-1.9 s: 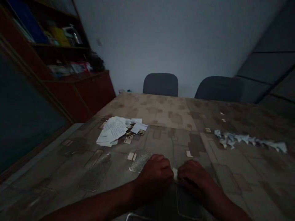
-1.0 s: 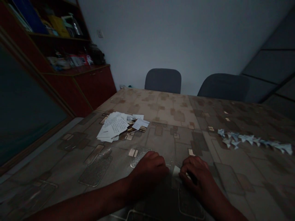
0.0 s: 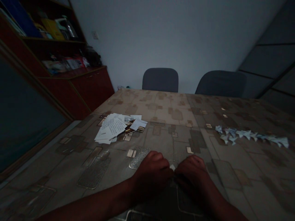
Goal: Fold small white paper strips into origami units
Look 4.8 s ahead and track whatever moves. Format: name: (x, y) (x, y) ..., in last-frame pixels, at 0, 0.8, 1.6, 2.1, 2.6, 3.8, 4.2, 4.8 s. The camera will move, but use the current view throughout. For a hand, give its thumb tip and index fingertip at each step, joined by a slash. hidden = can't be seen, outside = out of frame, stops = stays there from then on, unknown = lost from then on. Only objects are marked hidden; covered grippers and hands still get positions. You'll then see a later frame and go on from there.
left hand: (171, 174)/(166, 177) (166, 174)/(166, 177) (166, 175)/(166, 176) (170, 175)/(169, 176) (171, 182)/(166, 187) (166, 178)/(164, 184) (165, 176)/(168, 178) (168, 173)/(169, 175)
right hand: (179, 175)/(180, 181) (178, 175)/(178, 180) (178, 174)/(178, 177) (181, 172)/(179, 173) (185, 174)/(180, 177) (176, 177)/(179, 179) (178, 176)/(175, 178) (178, 174)/(173, 178)

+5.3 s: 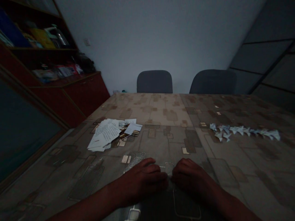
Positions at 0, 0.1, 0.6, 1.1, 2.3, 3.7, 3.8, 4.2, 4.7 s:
left hand: (164, 185)/(168, 182) (164, 187)/(167, 185) (161, 190)/(165, 192) (161, 191)/(165, 192) unknown
right hand: (175, 177)/(177, 184) (176, 178)/(177, 184) (177, 184)/(178, 190) (177, 183)/(178, 187) (177, 180)/(175, 183) (178, 174)/(177, 175) (177, 177)/(175, 173) (178, 177)/(174, 173) (175, 179)/(172, 176)

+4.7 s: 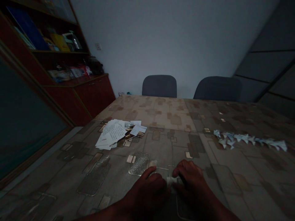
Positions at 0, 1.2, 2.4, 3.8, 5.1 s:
small folded white paper: (172, 182) (174, 171) (175, 172) (174, 178) (177, 178)
left hand: (166, 188)/(162, 196) (171, 174)/(168, 180) (170, 175)/(168, 181) (171, 174)/(169, 180) (172, 186)/(176, 184)
right hand: (177, 183)/(175, 179) (177, 174)/(179, 181) (179, 173)/(176, 178) (177, 175)/(179, 180) (184, 178)/(183, 183)

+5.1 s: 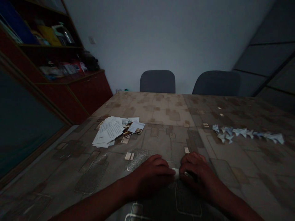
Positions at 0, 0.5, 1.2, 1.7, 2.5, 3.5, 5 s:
small folded white paper: (176, 173) (176, 173) (176, 173) (176, 173) (178, 174) (177, 172) (179, 164)
left hand: (171, 181)/(175, 179) (170, 181)/(173, 181) (169, 180)/(174, 182) (169, 182)/(176, 182) (171, 184)/(177, 183) (171, 180)/(174, 178) (176, 167)/(174, 178)
right hand: (183, 173)/(182, 178) (184, 172)/(181, 175) (184, 172)/(181, 174) (183, 171)/(181, 174) (184, 168)/(183, 170) (182, 174)/(182, 174) (182, 166)/(183, 172)

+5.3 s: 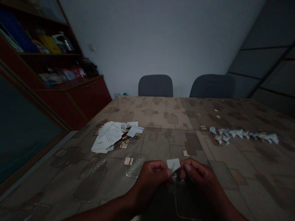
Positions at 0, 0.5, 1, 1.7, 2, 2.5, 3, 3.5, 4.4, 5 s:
small folded white paper: (174, 165) (176, 169) (177, 169) (174, 171) (174, 176) (172, 174) (178, 177) (175, 182) stops
left hand: (175, 171)/(170, 179) (177, 175)/(171, 182) (175, 170)/(174, 179) (174, 178)/(168, 185) (173, 179)/(171, 184) (170, 172)/(168, 180) (169, 175)/(173, 175) (171, 182)/(171, 185) (171, 180)/(168, 188) (174, 183)/(168, 191)
right hand: (184, 164)/(184, 177) (180, 168)/(182, 177) (180, 168)/(184, 176) (177, 169)/(181, 178) (177, 174)/(181, 183) (176, 174)/(176, 179) (180, 176)/(183, 179) (180, 180)/(177, 183) (186, 185)/(179, 187) (185, 187)/(180, 186)

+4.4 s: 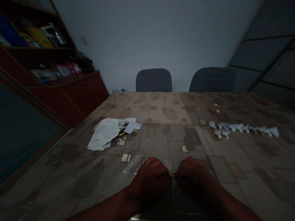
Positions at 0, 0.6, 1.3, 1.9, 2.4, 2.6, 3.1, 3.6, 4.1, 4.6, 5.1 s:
left hand: (169, 176)/(166, 184) (173, 179)/(166, 186) (172, 180)/(170, 181) (172, 179)/(170, 178) (172, 179)/(170, 179) (171, 177)/(169, 176) (166, 175)/(167, 175) (170, 178)/(167, 179) (171, 174)/(167, 181) (173, 176)/(169, 177) (170, 172)/(168, 177)
right hand: (184, 180)/(177, 181) (183, 181)/(178, 181) (181, 178)/(180, 181) (182, 176)/(181, 182) (181, 175)/(180, 180) (181, 175)/(180, 178) (182, 175)/(176, 176) (181, 175)/(176, 176) (181, 176)/(176, 177) (174, 172)/(177, 178) (173, 171)/(175, 176)

